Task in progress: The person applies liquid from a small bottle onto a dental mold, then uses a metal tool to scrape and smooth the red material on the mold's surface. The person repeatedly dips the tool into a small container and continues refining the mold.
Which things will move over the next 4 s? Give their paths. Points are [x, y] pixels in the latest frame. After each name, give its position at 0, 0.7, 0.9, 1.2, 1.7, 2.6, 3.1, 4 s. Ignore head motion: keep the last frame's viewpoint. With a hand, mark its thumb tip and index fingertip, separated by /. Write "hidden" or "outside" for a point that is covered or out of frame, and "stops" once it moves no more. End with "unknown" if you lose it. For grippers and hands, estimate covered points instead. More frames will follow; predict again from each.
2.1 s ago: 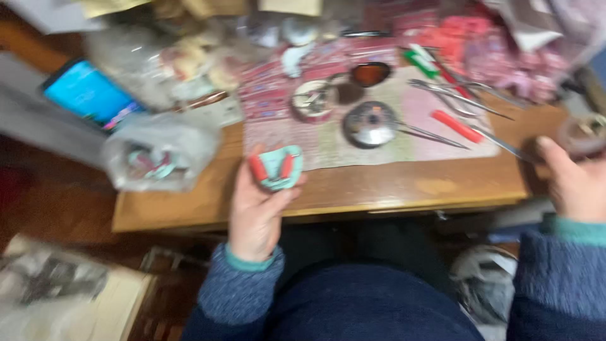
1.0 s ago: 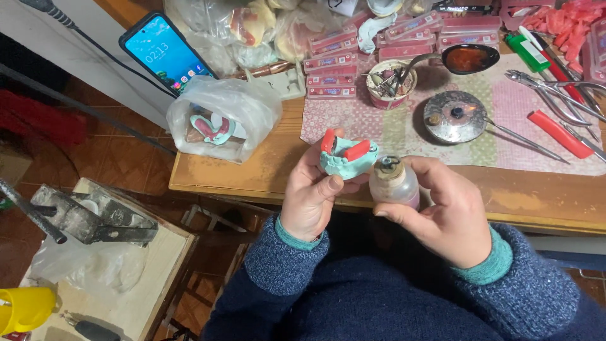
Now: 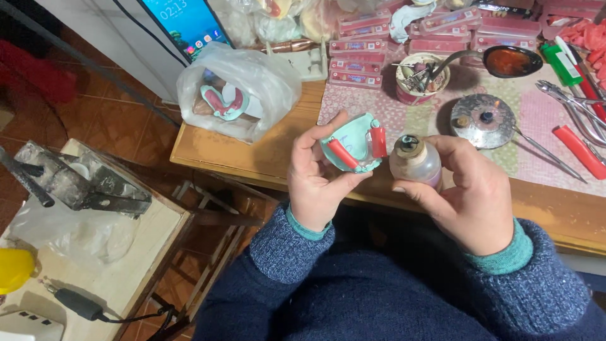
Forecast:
teal dental mold with red wax rims: [355, 144] [353, 133] [350, 131] [354, 132] [349, 133] [350, 132] [357, 133] [350, 134]
small translucent bottle with metal nozzle: [415, 162] [389, 172] [392, 173] [392, 170] [395, 170] [417, 159] [415, 160] [403, 171]
left hand: [370, 174]/[334, 127] [368, 151]/[328, 123] [370, 151]/[323, 124] [370, 148]/[330, 127] [372, 154]/[324, 126] [362, 163]/[329, 115] [349, 157]/[337, 106] [371, 156]/[328, 123]
right hand: [396, 185]/[426, 146] [369, 196]/[397, 157] [372, 195]/[405, 157] [372, 192]/[403, 156] [378, 192]/[405, 158] [397, 182]/[426, 143] [398, 183]/[421, 146] [384, 197]/[413, 157]

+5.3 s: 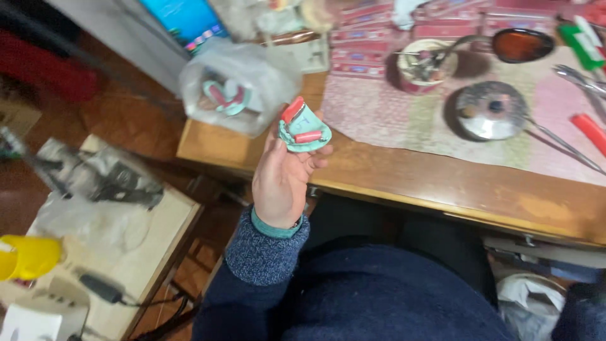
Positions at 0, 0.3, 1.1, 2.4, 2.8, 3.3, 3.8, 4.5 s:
teal dental mold with red wax rims: [304, 127] [230, 145] [241, 144] [309, 127] [302, 129] stops
left hand: [279, 139]/[291, 105] [204, 162]/[219, 129] [211, 152]/[225, 117] [299, 157]/[306, 113] [280, 148]/[294, 134] [281, 144]/[294, 134] [283, 145]/[295, 136] [283, 146]/[295, 140]
right hand: [522, 230]/[536, 198] [345, 211]/[360, 150] [307, 179]/[281, 157] [353, 121]/[335, 103] [340, 137]/[312, 127] [338, 134]/[312, 126] [343, 135]/[313, 126] [350, 135]/[313, 128]

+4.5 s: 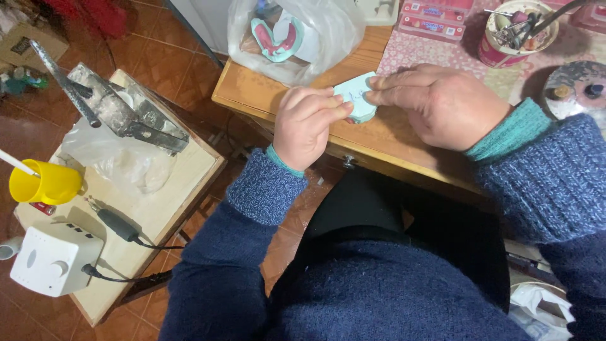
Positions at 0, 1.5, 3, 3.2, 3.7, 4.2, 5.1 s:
teal dental mold with red wax rims: [357, 97] [363, 91] [351, 96] [350, 95] [361, 90] [362, 91] [367, 87]
left hand: [333, 113]/[349, 106] [325, 112]/[348, 104] [305, 102]/[312, 68] [309, 103]/[334, 80] [339, 100]/[357, 103] [339, 103]/[357, 102] [345, 109]/[367, 102]
right hand: [411, 110]/[371, 96] [412, 100]/[385, 87] [391, 98]/[369, 87] [386, 94]/[366, 92] [410, 90]/[379, 89] [417, 99]/[385, 88] [412, 94]/[389, 87]

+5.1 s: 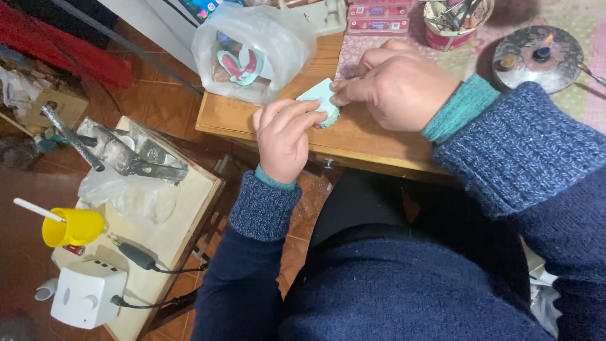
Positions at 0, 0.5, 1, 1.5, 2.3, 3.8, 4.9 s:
teal dental mold with red wax rims: [319, 102] [317, 104] [321, 104] [327, 117] [381, 110] [393, 111] [458, 124]
left hand: [304, 126]/[321, 116] [300, 127]/[318, 115] [298, 131]/[316, 116] [323, 112]/[338, 100] [377, 150]/[373, 60] [402, 158]/[393, 71] [463, 141]/[458, 88]
right hand: [362, 101]/[339, 99] [362, 104]/[337, 99] [365, 105]/[342, 101] [387, 70]/[358, 54] [402, 106]/[401, 64] [486, 57]/[492, 9] outside

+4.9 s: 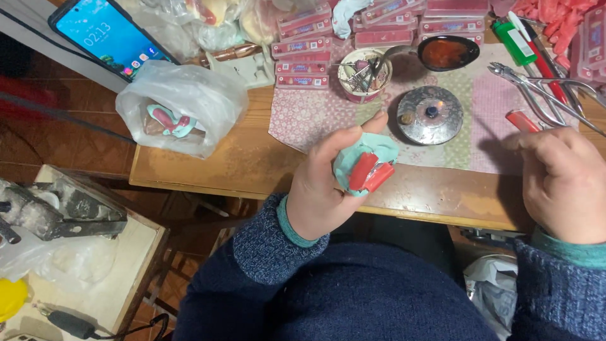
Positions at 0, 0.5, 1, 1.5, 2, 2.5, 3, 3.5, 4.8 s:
teal dental mold with red wax rims: [365, 165] [363, 134] [384, 133] [383, 132] [373, 125] [376, 127] [376, 128] [372, 131] [377, 135]
thin metal wax carving tool: hidden [496, 111] [522, 115] [521, 117] [526, 115] [527, 117] [525, 117] [488, 119] [507, 124]
left hand: [376, 177]/[356, 136] [369, 158]/[346, 82] [391, 146]/[374, 85] [393, 149]/[377, 88] [379, 150]/[363, 78] [386, 149]/[368, 81] [388, 147]/[370, 82] [373, 150]/[361, 85] [381, 151]/[379, 93]
right hand: [521, 145]/[517, 151] [497, 115]/[486, 105] [523, 114]/[504, 108] [523, 112]/[504, 108] [522, 111]/[503, 106] [524, 112]/[505, 106] [524, 112]/[504, 108] [513, 128]/[491, 128] [524, 117]/[496, 112]

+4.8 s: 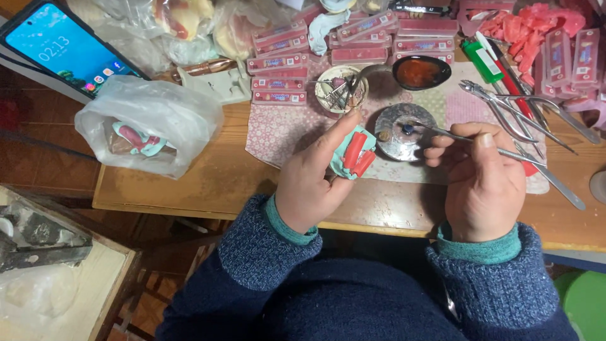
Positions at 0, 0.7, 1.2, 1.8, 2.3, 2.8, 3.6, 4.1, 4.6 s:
thin metal wax carving tool: [473, 143] [474, 144] [478, 146] [448, 188] [437, 191] [435, 188] [469, 146] [481, 149] [480, 148]
left hand: [356, 168]/[352, 113] [356, 170]/[351, 111] [355, 170]/[352, 113] [353, 172]/[358, 124] [353, 173]/[357, 123] [354, 173]/[357, 127] [361, 171]/[348, 114] [360, 171]/[349, 122] [361, 172]/[350, 121]
right hand: [490, 135]/[464, 130] [487, 136]/[464, 132] [488, 138]/[463, 137] [452, 180]/[431, 181] [432, 190]/[414, 188] [428, 186]/[410, 186] [480, 138]/[457, 132] [488, 139]/[462, 136] [491, 139]/[463, 139]

